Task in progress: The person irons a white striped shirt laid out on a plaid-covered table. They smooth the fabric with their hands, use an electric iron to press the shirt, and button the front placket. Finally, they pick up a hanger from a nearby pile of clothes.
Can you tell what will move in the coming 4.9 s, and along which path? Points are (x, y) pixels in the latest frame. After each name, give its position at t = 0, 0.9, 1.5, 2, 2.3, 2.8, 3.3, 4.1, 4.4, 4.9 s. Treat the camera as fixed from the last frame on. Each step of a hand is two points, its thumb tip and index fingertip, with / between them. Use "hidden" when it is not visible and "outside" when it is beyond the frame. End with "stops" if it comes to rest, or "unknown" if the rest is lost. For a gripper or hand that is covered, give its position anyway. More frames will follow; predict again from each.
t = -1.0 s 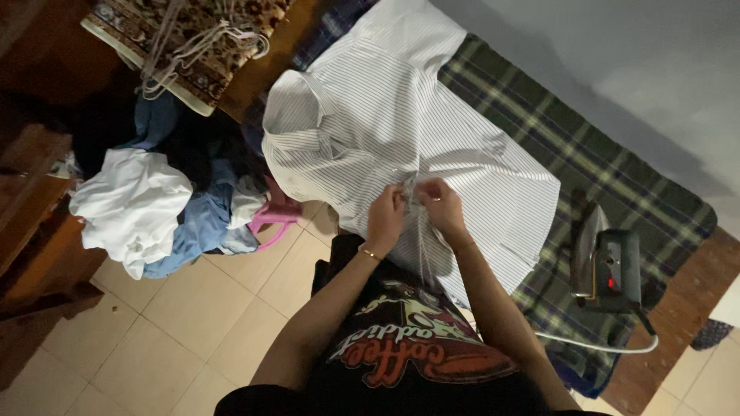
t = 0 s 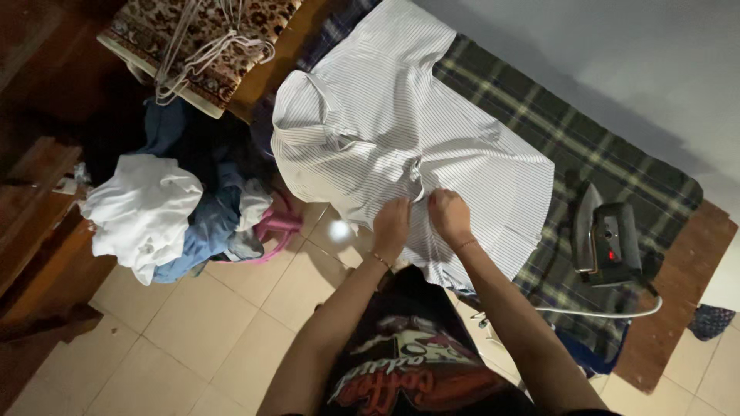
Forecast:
white striped shirt: (414, 156) (410, 164) (410, 155) (409, 155) (407, 154) (410, 155) (409, 154) (420, 161) (430, 128) (430, 128)
left hand: (410, 209)/(406, 204) (437, 204)/(429, 204) (443, 193)/(434, 196) (434, 200)/(433, 198) (437, 201)/(435, 199) (449, 203)/(443, 206) (452, 203)/(441, 205) (455, 206)/(450, 201) (418, 208)/(415, 213) (249, 146)/(251, 144)
right hand: (431, 202)/(433, 203) (444, 200)/(450, 197) (452, 193)/(451, 186) (448, 197)/(449, 194) (451, 196)/(448, 195) (446, 200)/(445, 200) (446, 192)/(443, 194) (452, 196)/(446, 184) (441, 176)/(443, 170) (259, 85)/(259, 81)

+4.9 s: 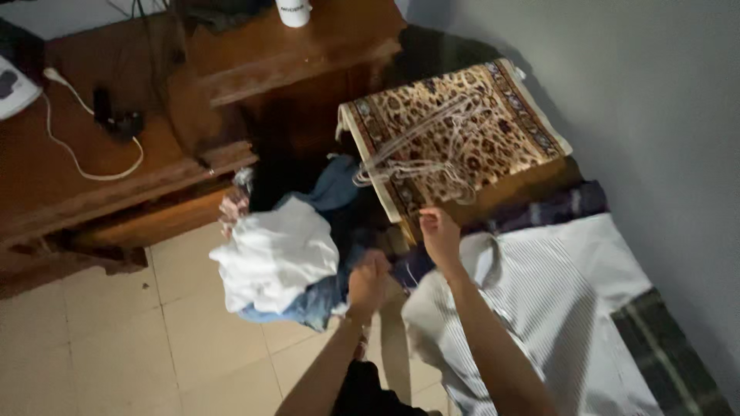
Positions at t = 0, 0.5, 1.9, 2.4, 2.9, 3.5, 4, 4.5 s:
white striped shirt: (543, 341) (543, 341) (522, 366) (524, 366) (524, 362) (520, 355) (533, 345) (541, 338)
black wire hanger: hidden hidden (476, 317) (466, 301) (457, 293) (464, 269) (469, 251) (478, 241)
left hand: (381, 260)/(383, 258) (384, 170)/(384, 168) (467, 248)/(478, 242) (463, 242)/(483, 241) (434, 286)/(441, 286) (428, 312)/(438, 307) (465, 264)/(472, 254) (448, 263)/(439, 255)
right hand: (423, 218)/(424, 213) (407, 159)/(401, 157) (459, 380)/(493, 371) (436, 351)/(462, 333) (456, 281)/(484, 288) (441, 261)/(465, 273) (488, 226)/(489, 226) (461, 214)/(466, 212)

